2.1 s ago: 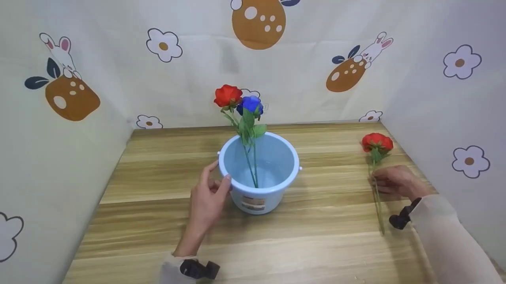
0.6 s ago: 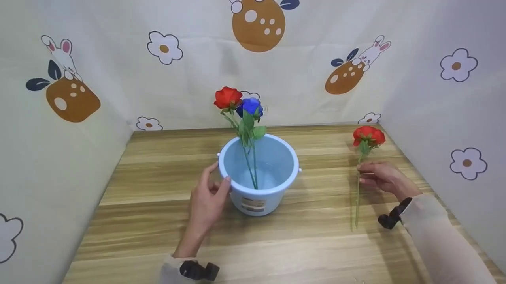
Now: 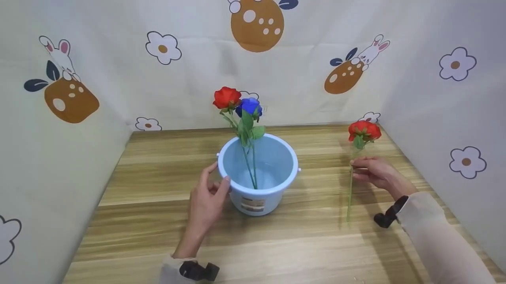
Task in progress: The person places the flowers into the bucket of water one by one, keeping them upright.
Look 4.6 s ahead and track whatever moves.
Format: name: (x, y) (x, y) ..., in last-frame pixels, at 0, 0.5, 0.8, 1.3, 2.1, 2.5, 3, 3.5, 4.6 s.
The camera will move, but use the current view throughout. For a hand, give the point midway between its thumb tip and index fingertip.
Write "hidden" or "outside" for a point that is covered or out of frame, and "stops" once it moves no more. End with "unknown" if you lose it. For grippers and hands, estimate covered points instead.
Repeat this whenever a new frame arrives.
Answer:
red rose with green stem: (357, 147) (353, 144) (352, 143) (351, 143) (350, 142) (349, 141) (347, 139) (348, 138) (345, 134)
right hand: (348, 165) (343, 162) (341, 162) (341, 161) (339, 159) (337, 158) (335, 156) (335, 155) (333, 151)

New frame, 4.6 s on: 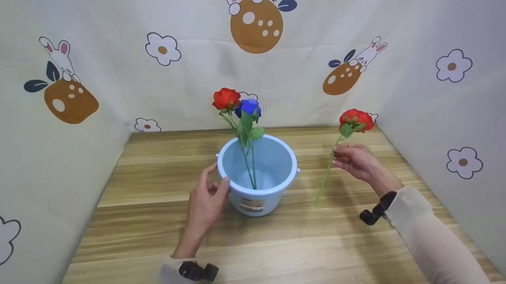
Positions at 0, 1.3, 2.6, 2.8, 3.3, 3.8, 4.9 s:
red rose with green stem: (343, 135) (342, 132) (341, 132) (340, 132) (339, 131) (333, 126) (315, 122)
right hand: (331, 152) (328, 150) (324, 144) (323, 143) (321, 141) (315, 138) (297, 142)

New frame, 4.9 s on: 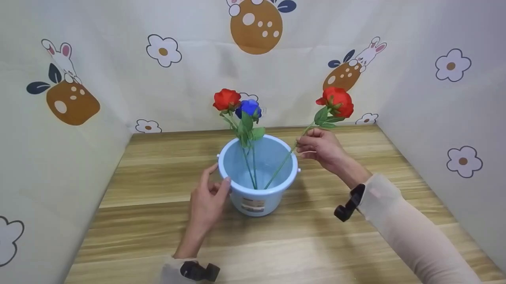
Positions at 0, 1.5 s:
red rose with green stem: (315, 122) (297, 125)
right hand: (297, 142) (280, 155)

